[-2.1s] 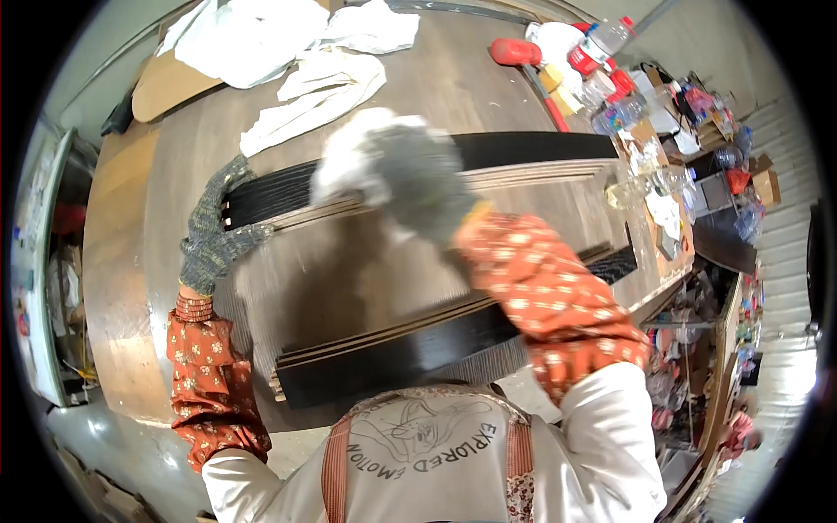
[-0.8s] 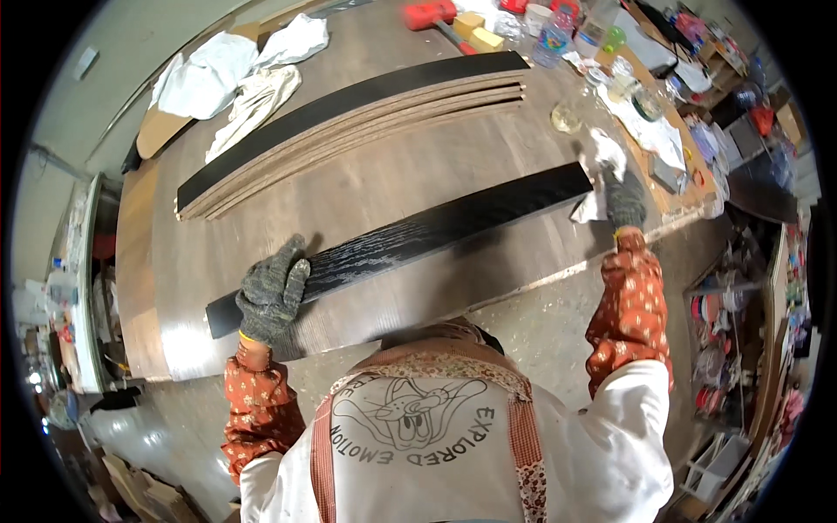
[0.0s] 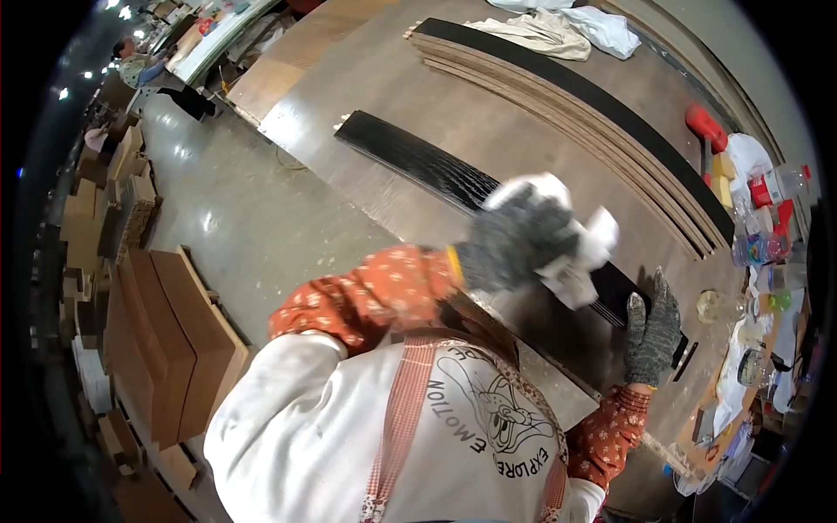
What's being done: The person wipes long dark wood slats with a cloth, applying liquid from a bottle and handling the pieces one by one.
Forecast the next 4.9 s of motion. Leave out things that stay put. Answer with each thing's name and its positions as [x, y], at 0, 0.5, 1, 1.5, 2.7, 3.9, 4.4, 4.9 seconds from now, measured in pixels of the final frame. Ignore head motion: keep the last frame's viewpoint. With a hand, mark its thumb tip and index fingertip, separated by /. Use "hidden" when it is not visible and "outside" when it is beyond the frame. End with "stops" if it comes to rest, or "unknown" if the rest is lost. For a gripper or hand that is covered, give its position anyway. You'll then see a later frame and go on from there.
white wiping cloth: [560, 235] [498, 209] [332, 124] [441, 163] [279, 144] [324, 79] [318, 68] [430, 159]
long dark wood slat: [504, 207] [514, 210] [508, 208] [516, 218] [489, 193] [475, 187] stops
left hand: [548, 262]/[568, 235] [492, 238]/[502, 195] [323, 148]/[315, 124] [431, 205]/[443, 176] [286, 153]/[275, 147] [327, 124]/[318, 98] [332, 110]/[333, 87] [428, 148]/[437, 123]
right hand: [631, 296]/[658, 271] [593, 283]/[621, 249] [571, 289]/[608, 243] [551, 277]/[583, 227] [564, 256]/[578, 231] [562, 228]/[562, 214] [543, 208]/[580, 159] [460, 177]/[468, 143]

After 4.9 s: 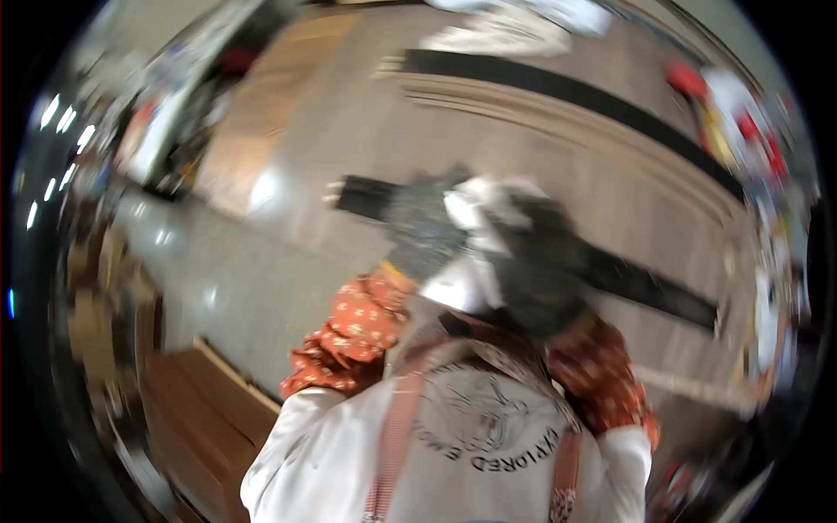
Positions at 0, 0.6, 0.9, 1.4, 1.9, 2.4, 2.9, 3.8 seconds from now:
white wiping cloth: [481, 229] [682, 277] [716, 317] [744, 322] stops
long dark wood slat: [523, 242] [575, 260] [585, 264] [623, 276] [615, 269] [621, 267] [604, 261] [541, 245]
thin dark scraper blade: [729, 321] [729, 321] [729, 321] [715, 330] [701, 338] [688, 344] [657, 373] hidden
left hand: [458, 201]/[461, 172] [442, 183]/[441, 162] [426, 179]/[422, 161] [540, 279]/[570, 208] [538, 274]/[560, 219] [540, 277]/[568, 217] [480, 261]/[520, 189] [356, 217]/[367, 164]
right hand: [512, 236]/[513, 198] [674, 297]/[690, 268] [703, 322]/[713, 297] [711, 311]/[717, 300] [714, 325]/[720, 313] [694, 357]/[712, 340] [662, 390]/[671, 368] [621, 291]/[627, 276]

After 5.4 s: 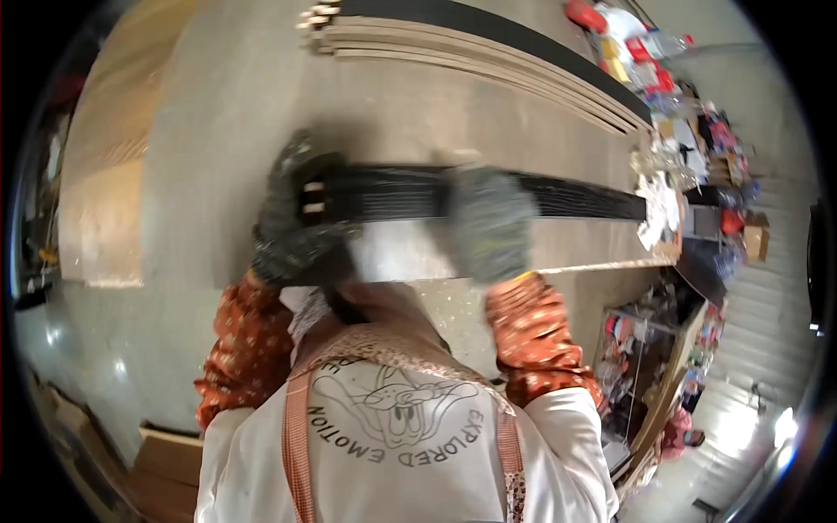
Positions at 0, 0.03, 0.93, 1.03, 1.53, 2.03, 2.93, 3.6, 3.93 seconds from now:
long dark wood slat: [490, 194] [493, 196] [494, 201] [494, 202] [506, 199] [517, 197] [514, 188] stops
thin dark scraper blade: hidden hidden hidden hidden hidden [619, 215] [601, 194] [599, 203] [597, 192]
left hand: [350, 220]/[309, 145] [354, 225]/[311, 143] [293, 223]/[265, 161] [298, 218]/[271, 158] [303, 191]/[308, 157] [305, 196]/[326, 159] [282, 176]/[288, 153] [275, 175]/[287, 150] [315, 189]/[332, 159]
right hand: [450, 190]/[454, 177] [509, 192]/[512, 186] [632, 219]/[633, 215] [640, 231]/[642, 222] [593, 221]/[604, 201] [617, 224]/[614, 211] [588, 226]/[601, 197] [586, 220]/[603, 202] [558, 209]/[582, 186]

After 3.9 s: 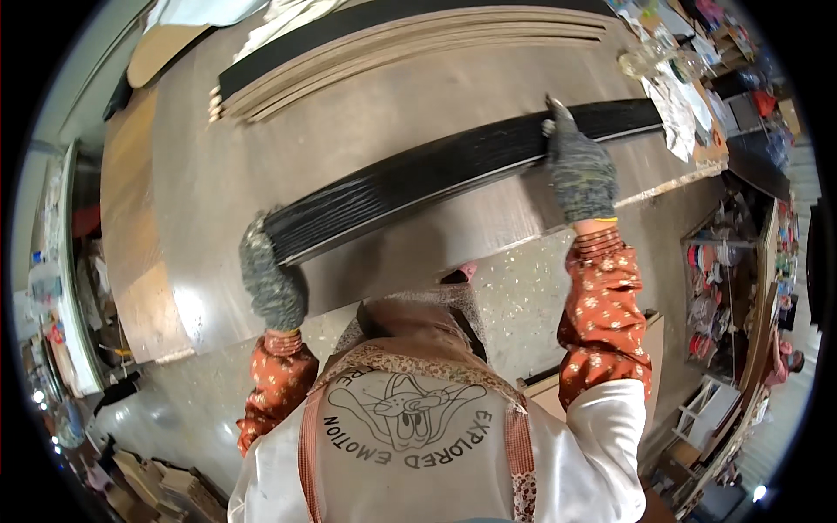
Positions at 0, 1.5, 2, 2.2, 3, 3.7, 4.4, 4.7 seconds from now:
long dark wood slat: [458, 158] [478, 162] [480, 160] [481, 161] [469, 160] [522, 124] [509, 144] [487, 155]
thin dark scraper blade: [552, 107] [640, 114] [656, 113] [615, 113] [515, 118] [343, 159] [617, 107] [599, 96]
left hand: [273, 244]/[270, 217] [271, 247]/[267, 221] [254, 246]/[259, 223] [255, 248]/[258, 224] [274, 249]/[270, 219] [291, 235]/[287, 208] [280, 252]/[277, 223] [259, 251]/[259, 226]
right hand: [519, 149]/[531, 110] [628, 124]/[632, 104] [652, 123]/[652, 103] [605, 143]/[616, 105] [486, 172]/[485, 121] [348, 218]/[334, 169] [603, 119]/[605, 103] [603, 112]/[602, 88]

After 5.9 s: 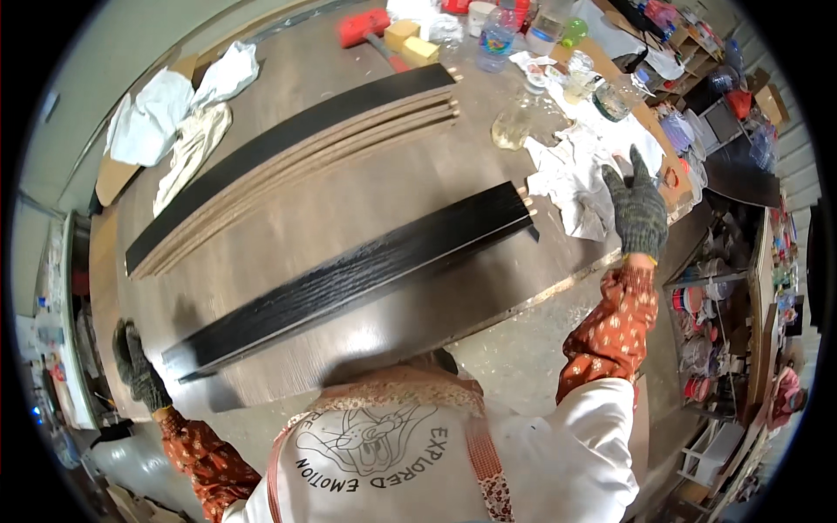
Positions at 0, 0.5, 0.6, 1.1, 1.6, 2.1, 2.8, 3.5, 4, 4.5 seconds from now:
white wiping cloth: [575, 180] [585, 172] [564, 205] [569, 199] [488, 232] [501, 188] [544, 215] [393, 281] [409, 264] [438, 251]
small clear bottle with white cap: [518, 118] [518, 118] [518, 118] [482, 126] [411, 143] [354, 148] [231, 244] [223, 239] [230, 231] [230, 231]
left hand: [134, 334]/[127, 323] [475, 137]/[465, 96] [528, 150]/[498, 89] [481, 161]/[488, 105] [443, 174]/[454, 138] [361, 176]/[373, 152] [256, 239]/[219, 225] [256, 238]/[225, 223] [256, 228]/[224, 217] [255, 231]/[223, 219]
right hand: [597, 172]/[630, 151] [613, 193]/[617, 176] [584, 205]/[584, 189] [598, 205]/[612, 177] [507, 199]/[510, 165] [512, 188]/[523, 141] [475, 212]/[480, 180] [341, 275]/[345, 243] [343, 292]/[326, 254] [373, 260]/[364, 228]

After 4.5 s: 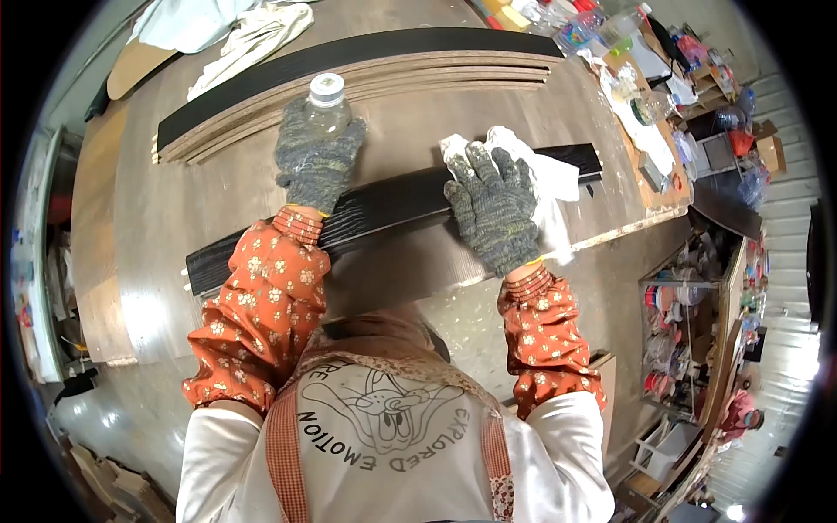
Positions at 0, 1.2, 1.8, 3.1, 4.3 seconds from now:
white wiping cloth: [530, 183] [541, 173] [559, 171] [441, 192] [424, 218]
small clear bottle with white cap: [324, 115] [489, 122] [259, 145] [278, 136] [347, 126]
left hand: [355, 122]/[312, 103] [505, 149]/[508, 111] [300, 141]/[246, 125] [325, 134]/[283, 120] [402, 137]/[415, 114]
right hand: [474, 178]/[474, 147] [570, 173]/[566, 141] [521, 156]/[518, 140] [410, 196]/[406, 173] [443, 173]/[451, 139]

